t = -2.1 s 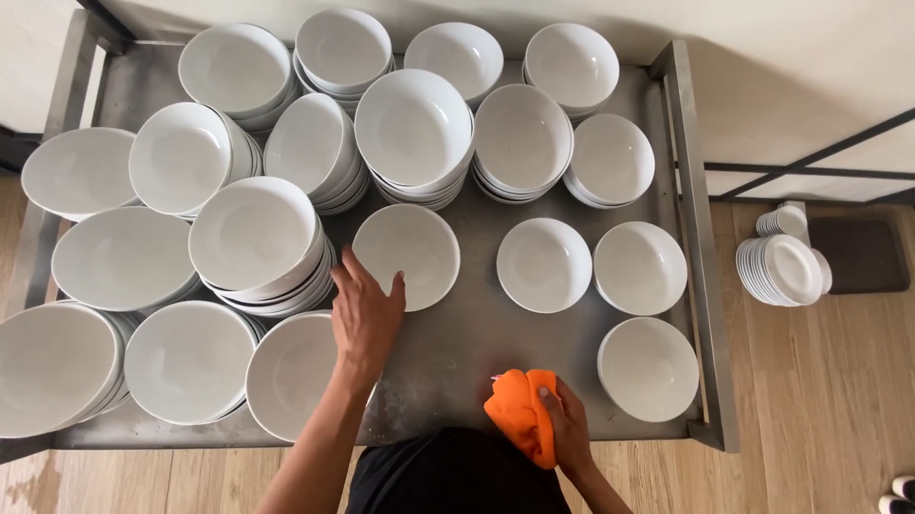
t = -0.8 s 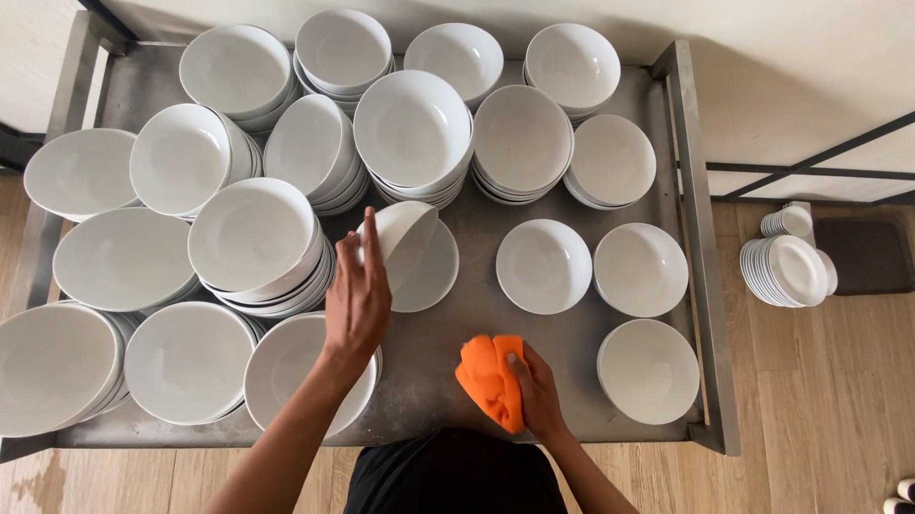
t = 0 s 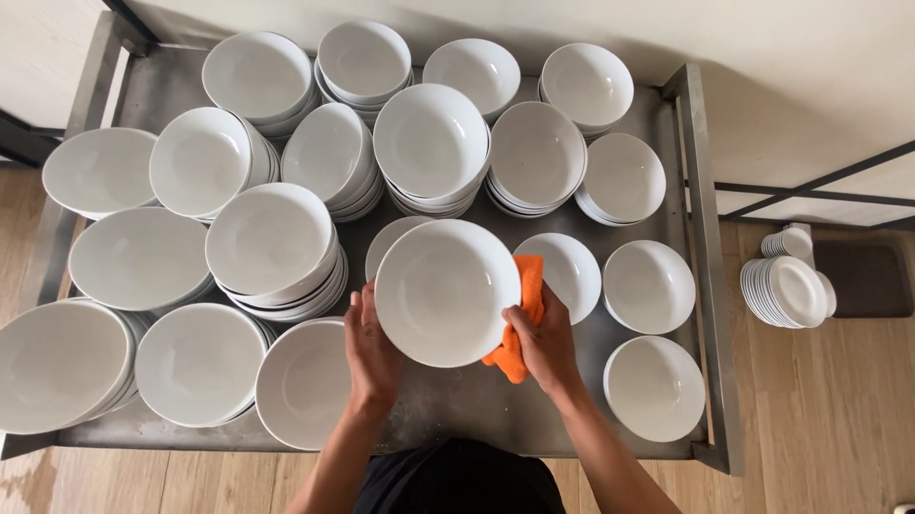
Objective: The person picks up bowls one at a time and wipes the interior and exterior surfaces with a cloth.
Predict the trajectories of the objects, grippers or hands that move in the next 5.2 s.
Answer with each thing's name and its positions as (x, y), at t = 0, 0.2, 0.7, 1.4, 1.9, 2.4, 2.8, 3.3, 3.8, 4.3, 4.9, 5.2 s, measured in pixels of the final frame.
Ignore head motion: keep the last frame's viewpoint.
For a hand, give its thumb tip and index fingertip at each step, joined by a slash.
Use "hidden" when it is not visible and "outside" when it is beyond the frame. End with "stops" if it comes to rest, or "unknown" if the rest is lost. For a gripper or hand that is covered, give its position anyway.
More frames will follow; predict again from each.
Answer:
white ceramic bowl: (448, 293) (441, 303) (437, 286) (487, 295) (480, 288) (488, 300) (482, 306) (477, 298) (486, 294) (486, 303) (497, 311) (494, 308)
orange cloth: (522, 317) (519, 324) (549, 299) (495, 260) (453, 311) (498, 286) (491, 317) (456, 309) (477, 332) (513, 285) (467, 329) (479, 313)
left hand: (359, 298)/(387, 271) (379, 283)/(411, 275) (400, 264)/(435, 257) (429, 263)/(470, 253) (426, 272)/(452, 286) (430, 274)/(457, 286) (425, 276)/(454, 288) (424, 254)/(460, 279) (435, 252)/(480, 268) (440, 237)/(488, 258) (452, 260)/(481, 286) (445, 258)/(481, 278)
right hand: (502, 307)/(503, 296) (504, 315)/(502, 303) (541, 299)/(561, 258) (456, 288)/(471, 251) (454, 356)/(428, 327) (507, 328)/(499, 291) (484, 376)/(498, 350) (471, 311)/(444, 318) (507, 366)/(489, 359) (539, 308)/(522, 313) (481, 357)/(488, 372) (467, 306)/(483, 272)

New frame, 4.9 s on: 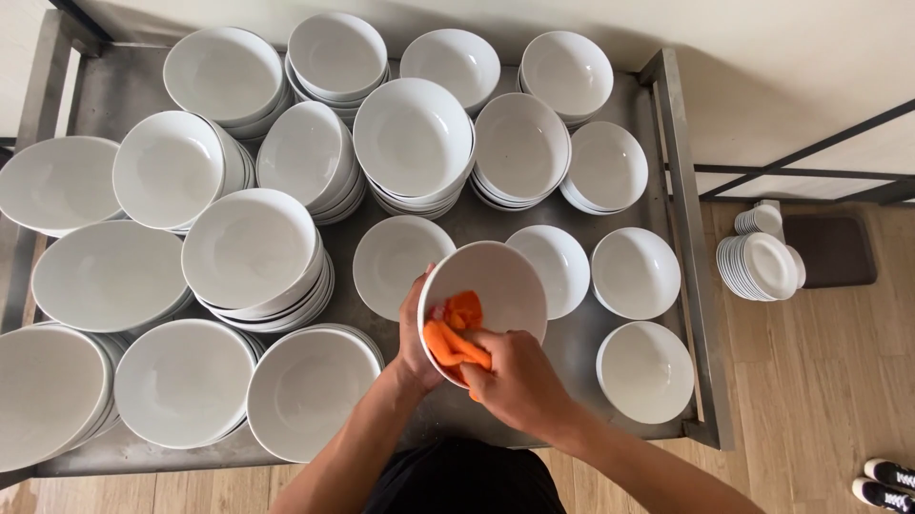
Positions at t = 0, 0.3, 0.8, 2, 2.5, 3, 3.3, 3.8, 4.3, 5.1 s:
white ceramic bowl: (483, 314) (481, 312) (488, 321) (486, 334) (482, 333) (470, 334) (475, 340) (476, 336) (471, 335) (479, 332)
orange cloth: (455, 334) (465, 319) (485, 274) (441, 312) (505, 290) (469, 374) (437, 354) (457, 291) (471, 359) (430, 312)
left hand: (435, 265)/(466, 289) (427, 264)/(465, 282) (435, 274)/(476, 287) (433, 290)/(470, 301) (428, 282)/(469, 300) (413, 280)/(453, 295) (421, 297)/(458, 312) (425, 284)/(474, 292) (420, 283)/(466, 298) (415, 301)/(444, 293)
right hand: (470, 362)/(478, 377) (452, 313)/(467, 276) (482, 280)/(481, 289) (442, 319)/(440, 318) (507, 315)/(502, 312) (487, 393)/(461, 390) (441, 360)/(427, 367) (490, 311)/(467, 305) (501, 371)/(490, 372) (446, 314)/(429, 328)

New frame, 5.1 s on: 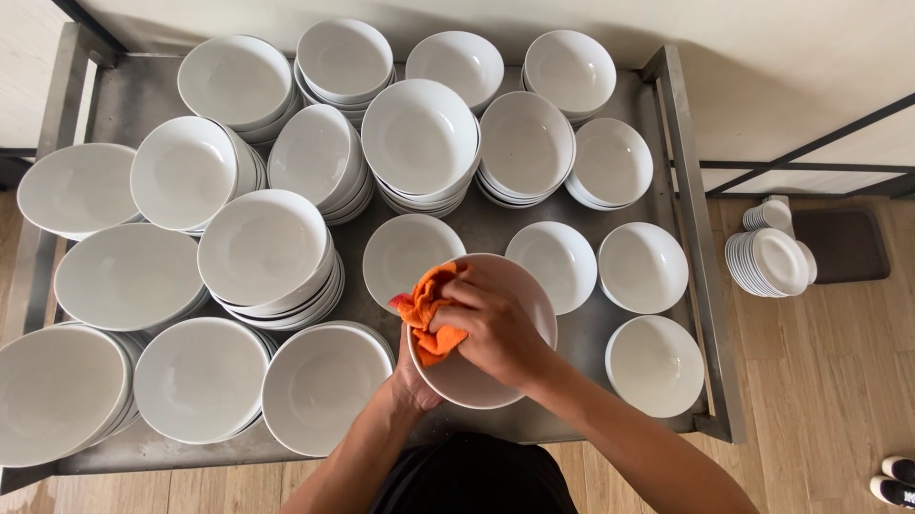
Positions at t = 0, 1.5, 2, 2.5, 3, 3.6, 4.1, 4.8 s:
white ceramic bowl: (482, 330) (486, 329) (474, 312) (481, 312) (485, 321) (479, 317) (464, 301) (465, 303)
orange cloth: (433, 310) (460, 346) (497, 253) (446, 287) (457, 360) (464, 287) (506, 292) (698, 256)
left hand: (419, 300)/(447, 292) (427, 292)/(460, 284) (425, 284)/(459, 276) (427, 277)/(463, 271) (425, 282)/(464, 275) (422, 280)/(464, 274) (411, 276)/(455, 269) (409, 278)/(455, 271)
right hand: (449, 312)/(432, 326) (478, 365)/(458, 355) (501, 256)/(519, 218) (436, 296)/(446, 266) (491, 370)/(486, 376) (489, 300)/(457, 256) (552, 251)/(548, 211) (871, 165)/(801, 137)

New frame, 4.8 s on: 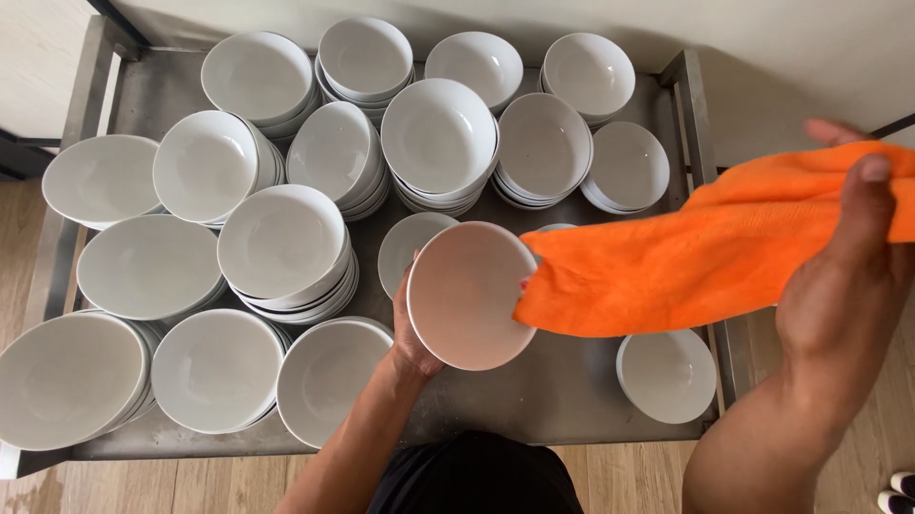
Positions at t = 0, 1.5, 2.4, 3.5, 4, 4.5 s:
white ceramic bowl: (473, 296) (472, 304) (478, 305) (483, 312) stops
orange cloth: (708, 250) (487, 289) (442, 332) (497, 331) (455, 343) (462, 342)
left hand: (419, 269)/(464, 264) (416, 271)/(466, 267) (424, 266)/(458, 290) (429, 267)/(462, 285) (431, 273)/(461, 300) (424, 276)/(454, 297)
right hand: (884, 159)/(815, 134) (465, 326)/(471, 285) (423, 339)/(441, 291) (493, 382)/(466, 329) (452, 331)/(449, 298) (445, 326)/(444, 296)

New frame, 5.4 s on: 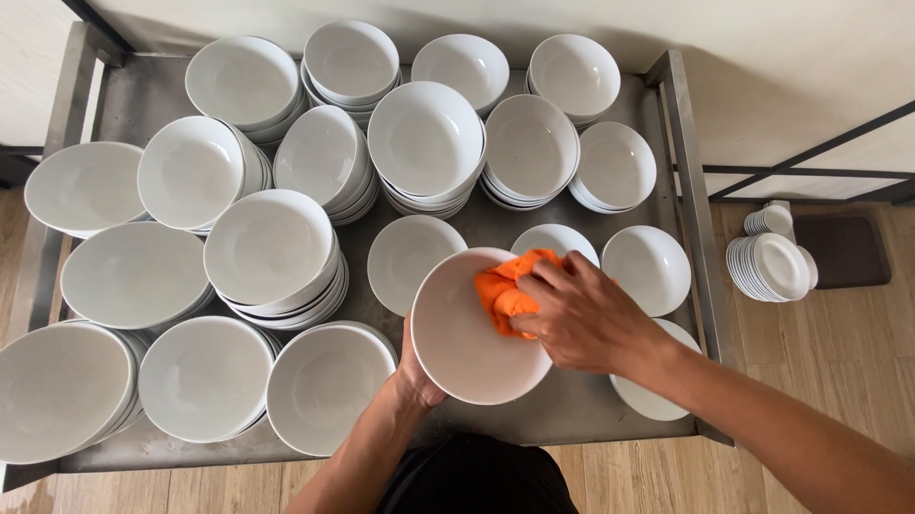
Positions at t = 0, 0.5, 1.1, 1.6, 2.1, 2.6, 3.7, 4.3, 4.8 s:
white ceramic bowl: (482, 326) (498, 356) (477, 325) (473, 315) (485, 312) (474, 312) (474, 307) (474, 304) (478, 315)
orange cloth: (513, 291) (464, 308) (488, 291) (441, 334) (467, 280) (470, 273) (502, 322) (488, 269) (492, 328)
left hand: (425, 268)/(474, 284) (430, 253)/(473, 267) (410, 255)/(443, 264) (411, 255)/(445, 265) (410, 258)/(445, 266) (412, 257)/(447, 266) (412, 256)/(450, 263) (433, 261)/(491, 270) (430, 265)/(471, 282)
right hand: (545, 314)/(530, 326) (448, 357)/(465, 343) (491, 323)/(482, 306) (427, 354)/(428, 328) (462, 263)/(500, 238) (459, 266)/(482, 247) (528, 360)/(537, 356) (496, 312)/(488, 298) (472, 361)/(486, 378)

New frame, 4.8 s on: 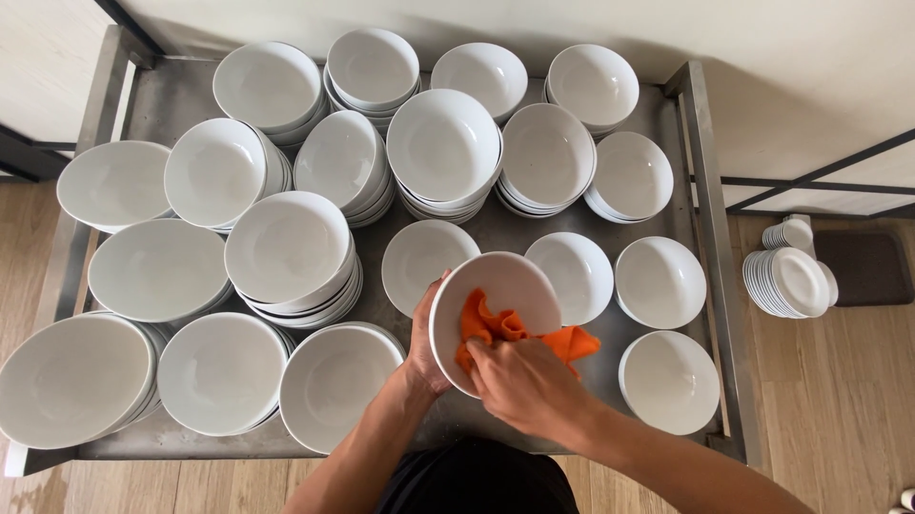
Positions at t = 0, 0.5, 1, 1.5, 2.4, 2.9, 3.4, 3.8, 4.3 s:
white ceramic bowl: (495, 324) (494, 329) (497, 329) (493, 330) (499, 341) (497, 336) (486, 342) (491, 337) (495, 341)
orange cloth: (508, 337) (461, 342) (455, 322) (479, 378) (487, 287) (513, 292) (475, 376) (463, 337) (466, 352)
left hand: (448, 272)/(489, 291) (451, 275)/(485, 295) (452, 288)/(490, 307) (438, 288)/(485, 306) (444, 285)/(493, 305) (440, 280)/(490, 300) (434, 288)/(484, 308) (439, 287)/(489, 306) (442, 289)/(495, 307)
right hand: (487, 369)/(500, 387) (489, 281)/(479, 292) (456, 303)/(474, 277) (469, 377)/(446, 365) (493, 309)/(497, 319) (524, 330)/(511, 328) (483, 395)/(461, 386) (454, 335)/(448, 315) (452, 360)/(451, 326)

